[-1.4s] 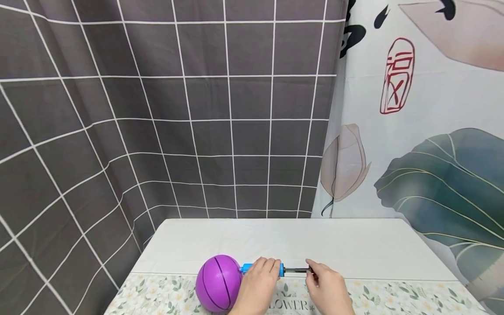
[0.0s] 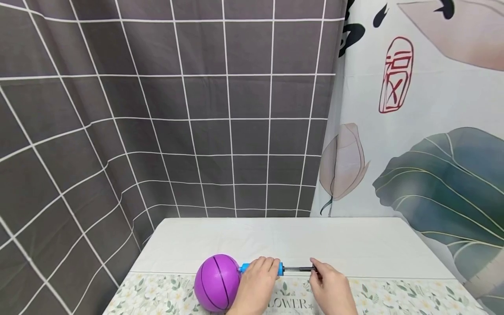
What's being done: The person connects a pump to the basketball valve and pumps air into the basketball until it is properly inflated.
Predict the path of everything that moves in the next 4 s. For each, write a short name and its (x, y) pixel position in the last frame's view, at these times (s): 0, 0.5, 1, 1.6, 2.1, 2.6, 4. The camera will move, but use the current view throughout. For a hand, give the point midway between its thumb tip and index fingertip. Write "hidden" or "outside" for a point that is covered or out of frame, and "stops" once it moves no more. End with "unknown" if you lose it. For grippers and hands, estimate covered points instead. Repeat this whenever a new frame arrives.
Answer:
right hand: (317, 269) (302, 270) (329, 270) (313, 268) (302, 271) (330, 270) (313, 270)

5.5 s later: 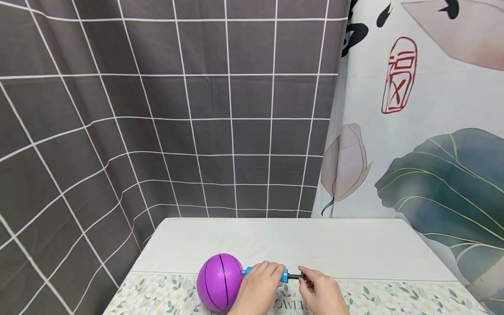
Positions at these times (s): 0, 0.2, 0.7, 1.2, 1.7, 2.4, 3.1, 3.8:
right hand: (304, 275) (316, 273) (328, 272) (304, 274) (312, 275) (327, 273) (297, 278) (328, 274)

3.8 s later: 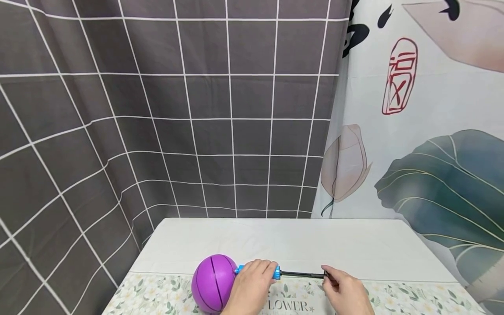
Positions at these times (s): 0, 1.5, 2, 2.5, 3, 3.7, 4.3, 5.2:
left hand: (279, 274) (279, 274) (288, 281) (282, 276) (280, 273) (287, 278) (277, 274) (287, 277)
right hand: (328, 275) (324, 276) (301, 276) (319, 274) (324, 273) (305, 275) (330, 274) (312, 274)

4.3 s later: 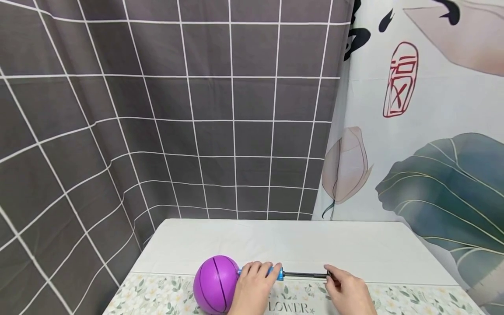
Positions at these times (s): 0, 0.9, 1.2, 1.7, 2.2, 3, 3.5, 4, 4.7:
left hand: (277, 275) (288, 278) (281, 274) (283, 276) (287, 280) (281, 276) (290, 281) (280, 277) (285, 278)
right hand: (330, 276) (313, 276) (330, 274) (322, 274) (304, 278) (324, 278) (304, 278) (328, 281) (312, 276)

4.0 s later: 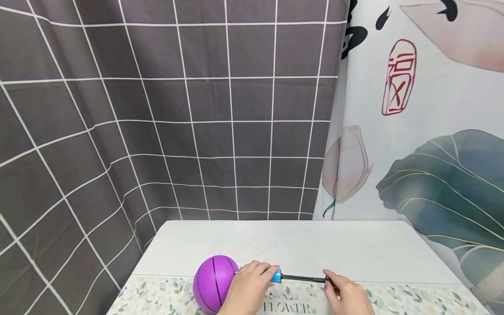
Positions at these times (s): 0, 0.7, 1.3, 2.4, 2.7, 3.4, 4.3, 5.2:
small purple basketball: (217, 284) (217, 284) (217, 284) (217, 284) (217, 284) (224, 285) stops
left hand: (281, 278) (285, 278) (285, 280) (290, 283) (291, 285) (275, 279) (248, 280) (250, 278)
right hand: (329, 281) (313, 276) (316, 281) (306, 283) (302, 283) (307, 277) (306, 278) (288, 278)

